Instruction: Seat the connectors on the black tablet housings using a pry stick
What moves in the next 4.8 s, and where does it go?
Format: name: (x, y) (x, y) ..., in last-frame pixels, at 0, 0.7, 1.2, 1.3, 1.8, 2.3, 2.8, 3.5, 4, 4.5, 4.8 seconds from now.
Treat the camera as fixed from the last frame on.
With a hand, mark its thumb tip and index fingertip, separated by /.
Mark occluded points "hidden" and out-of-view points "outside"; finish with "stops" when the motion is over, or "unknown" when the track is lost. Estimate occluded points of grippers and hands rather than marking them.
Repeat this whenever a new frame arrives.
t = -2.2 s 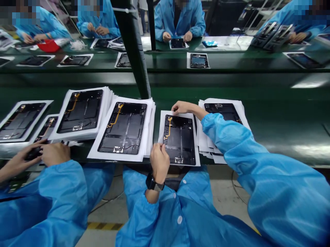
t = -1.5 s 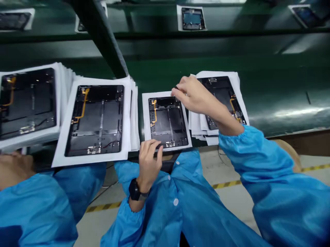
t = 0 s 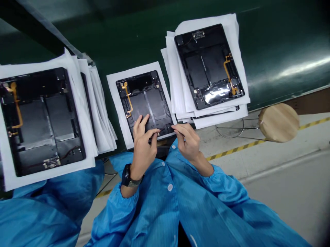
thin black pry stick: (178, 130) (181, 131) (175, 130) (175, 130) (174, 130) (173, 129) (174, 128) (173, 128) (174, 127) (173, 127) (175, 124)
left hand: (154, 133)/(161, 133) (154, 133)/(161, 133) (154, 136)/(162, 134) (155, 136)/(163, 134) (154, 139)/(162, 135) (158, 145)/(163, 133) stops
right hand: (177, 132)/(171, 127) (179, 131)/(173, 129) (173, 130)/(167, 130) (173, 129)/(168, 130) (172, 130)/(166, 130) (171, 128)/(166, 130) (171, 128)/(166, 130) (170, 126)/(166, 129) (171, 126)/(167, 129) (170, 126)/(167, 129) (173, 123)/(169, 125)

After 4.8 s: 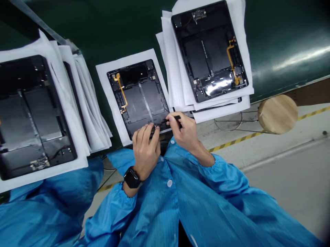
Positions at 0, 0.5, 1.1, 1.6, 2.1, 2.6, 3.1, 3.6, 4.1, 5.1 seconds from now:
thin black pry stick: (173, 119) (176, 115) (177, 115) (177, 114) (177, 114) (176, 113) (177, 113) (175, 116) (174, 117) (183, 119)
right hand: (171, 117)/(166, 120) (172, 114)/(168, 117) (175, 113)/(170, 116) (173, 112)/(169, 116) (174, 111)/(170, 116) (173, 111)/(169, 116) (173, 112)/(169, 116) (172, 115)/(168, 120) (172, 116)/(167, 121) (179, 119)/(173, 120)

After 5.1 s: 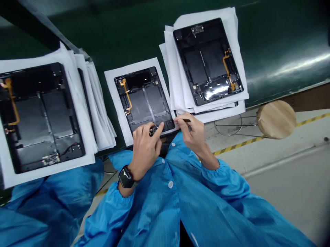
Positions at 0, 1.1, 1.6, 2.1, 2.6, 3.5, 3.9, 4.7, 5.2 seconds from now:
thin black pry stick: (183, 121) (153, 128) (150, 131) (151, 131) (155, 130) (147, 129) (142, 129) stops
left hand: (155, 137)/(161, 124) (131, 136)/(132, 138) (131, 136)/(132, 137) (133, 136)/(132, 139) (134, 136)/(132, 139) (134, 133)/(132, 137) (133, 133)/(132, 138) (134, 145)/(137, 137) (135, 144)/(137, 137)
right hand: (179, 120)/(174, 122) (148, 128)/(146, 132) (145, 131)/(144, 134) (147, 131)/(145, 135) (151, 130)/(149, 134) (143, 130)/(142, 134) (138, 130)/(137, 134) (137, 126)/(137, 132) (137, 127)/(136, 132)

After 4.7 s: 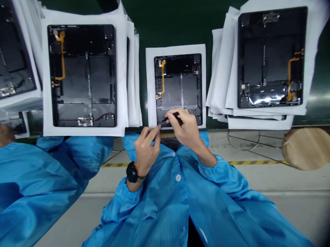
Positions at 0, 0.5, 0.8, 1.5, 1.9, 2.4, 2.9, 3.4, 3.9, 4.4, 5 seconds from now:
thin black pry stick: (171, 117) (170, 117) (171, 117) (173, 117) (172, 116) (172, 116) (174, 117) (179, 117) (182, 116) stops
left hand: (158, 132)/(162, 126) (159, 132)/(162, 126) (158, 132)/(162, 126) (158, 132)/(161, 124) (157, 134)/(161, 125) (154, 133)/(160, 124) (154, 132)/(160, 123) (156, 133)/(162, 122) (161, 133)/(168, 123) stops
right hand: (169, 115)/(166, 120) (168, 115)/(165, 120) (168, 115)/(165, 120) (168, 115)/(166, 120) (168, 114)/(166, 120) (170, 114)/(167, 121) (172, 115)/(169, 121) (178, 115)/(175, 121) (179, 115)/(176, 120) stops

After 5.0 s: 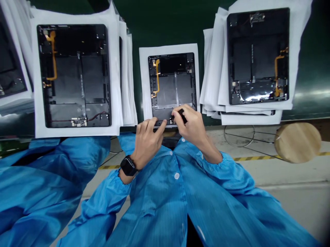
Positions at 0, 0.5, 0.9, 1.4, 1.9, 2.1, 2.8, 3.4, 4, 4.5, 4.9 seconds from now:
black tablet housing on white sheet: (172, 89) (172, 89) (172, 89) (172, 89) (172, 89) (172, 89) (155, 101) (145, 126) (123, 161) outside (21, 93)
thin black pry stick: (178, 113) (179, 112) (180, 114) (178, 122) (206, 116) (210, 126) (196, 137) hidden hidden hidden hidden
left hand: (158, 131)/(166, 121) (158, 131)/(167, 121) (159, 132)/(167, 121) (161, 133)/(169, 120) (160, 134)/(167, 121) (148, 134)/(143, 118) (139, 132)/(138, 135) (113, 162)/(123, 151) (29, 228)/(75, 188) unknown
right hand: (175, 112)/(173, 118) (175, 111)/(174, 118) (177, 112)/(174, 118) (176, 122)/(172, 123) (206, 113)/(199, 114) (207, 123)/(201, 124) (194, 135)/(187, 136) (180, 147)/(176, 146) (152, 143)/(157, 136) unknown

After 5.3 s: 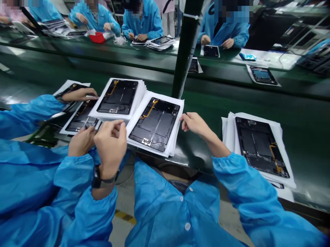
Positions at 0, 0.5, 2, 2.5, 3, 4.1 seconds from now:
black tablet housing on white sheet: (260, 145) (260, 145) (268, 149) (272, 148) (224, 144) (210, 148)
thin black pry stick: hidden (252, 129) hidden hidden (274, 197) (236, 180)
left hand: (128, 126)/(128, 124) (235, 185)/(229, 182) (257, 164)/(254, 167) (261, 160)/(256, 157) (213, 158)/(208, 158) (207, 172)/(210, 169)
right hand: (182, 117)/(180, 122) (249, 125)/(242, 129) (312, 182)/(306, 185) unknown

